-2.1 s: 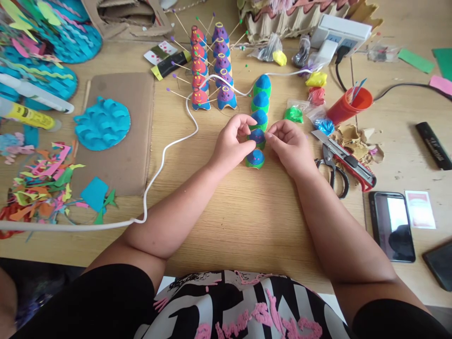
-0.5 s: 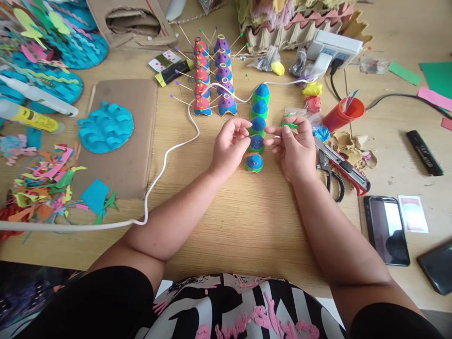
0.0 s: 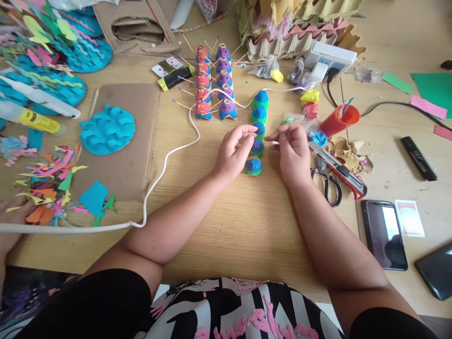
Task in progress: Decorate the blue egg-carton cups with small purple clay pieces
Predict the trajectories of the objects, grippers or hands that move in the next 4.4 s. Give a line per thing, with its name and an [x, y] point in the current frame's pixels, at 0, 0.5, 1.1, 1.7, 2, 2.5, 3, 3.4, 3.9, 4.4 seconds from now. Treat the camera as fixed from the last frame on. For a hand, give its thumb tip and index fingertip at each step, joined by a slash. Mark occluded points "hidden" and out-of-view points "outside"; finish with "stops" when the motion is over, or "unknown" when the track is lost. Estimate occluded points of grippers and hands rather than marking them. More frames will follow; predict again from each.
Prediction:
blue and green egg-carton strip: [258, 132] [258, 139] [258, 151] stops
small purple clay piece: hidden hidden hidden [274, 140] hidden hidden hidden hidden [268, 147] [266, 145]
left hand: [254, 134]/[256, 130] [252, 133]/[254, 125] [255, 136]/[254, 131] [254, 135]/[255, 131] [253, 136]/[256, 132] [252, 136]/[256, 132] [252, 136]/[256, 132] [256, 138]/[258, 134] [270, 149]/[267, 146] [266, 144]/[263, 145]
right hand: [277, 128]/[278, 131] [276, 129]/[274, 134] [279, 128]/[282, 136] [271, 136]/[275, 134] [282, 127]/[279, 141] [278, 131]/[275, 142] [280, 128]/[273, 144] [280, 127]/[274, 149] [275, 134]/[269, 157] [271, 140]/[266, 159]

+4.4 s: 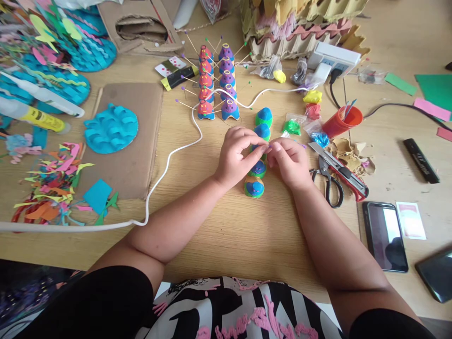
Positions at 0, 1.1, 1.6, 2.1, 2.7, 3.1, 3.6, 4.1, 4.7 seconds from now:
right hand: [273, 141]/[268, 159] [279, 134]/[272, 159] [273, 140]/[268, 152] [272, 141]/[271, 156] [271, 141]/[269, 156] [275, 139]/[269, 156] [272, 141]/[270, 153] [272, 141]/[269, 154] [292, 122]/[284, 139]

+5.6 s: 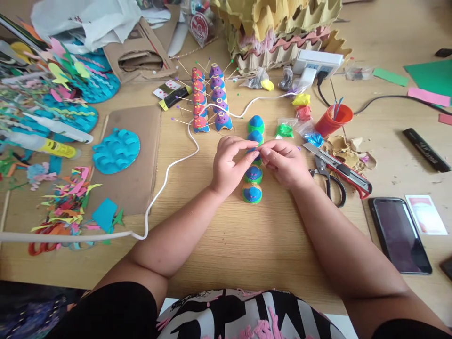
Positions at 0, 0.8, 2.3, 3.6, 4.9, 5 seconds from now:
right hand: [261, 149]/[259, 154] [267, 138]/[265, 155] [263, 141]/[266, 153] [259, 147]/[263, 153] stops

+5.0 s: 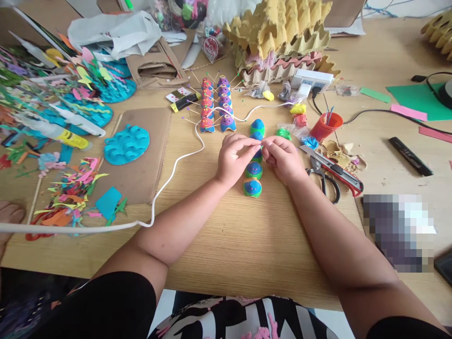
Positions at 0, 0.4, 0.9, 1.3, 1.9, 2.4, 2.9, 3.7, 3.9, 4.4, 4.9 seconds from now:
right hand: [262, 138]/[263, 150] [259, 142]/[261, 149] [260, 142]/[262, 148] [260, 142]/[263, 149] [259, 143]/[262, 148] [257, 144]/[261, 148] [258, 142]/[261, 148] [257, 143]/[261, 149] [256, 145]/[260, 150] [256, 146]/[259, 150] [258, 142]/[262, 148]

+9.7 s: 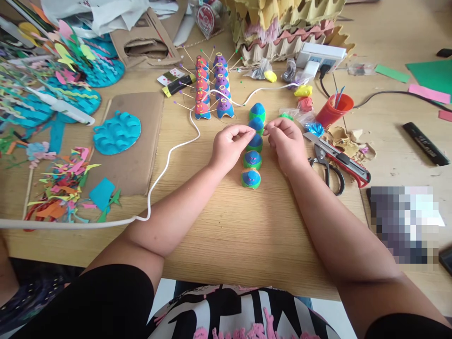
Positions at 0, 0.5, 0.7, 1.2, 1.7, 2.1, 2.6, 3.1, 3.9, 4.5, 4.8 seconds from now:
small purple clay piece: [255, 131] [254, 130] [250, 128] [245, 129] [239, 142] [241, 143] [241, 144] [240, 145] [240, 145] [252, 142] [252, 141]
left hand: [256, 129]/[253, 133] [254, 130]/[252, 130] [250, 126]/[249, 126] [242, 128]/[242, 129] [237, 142]/[237, 144] [238, 143]/[238, 144] [238, 145]/[238, 145] [239, 140]/[238, 142] [238, 145]/[238, 146] [250, 141]/[250, 143] [250, 140]/[250, 143]

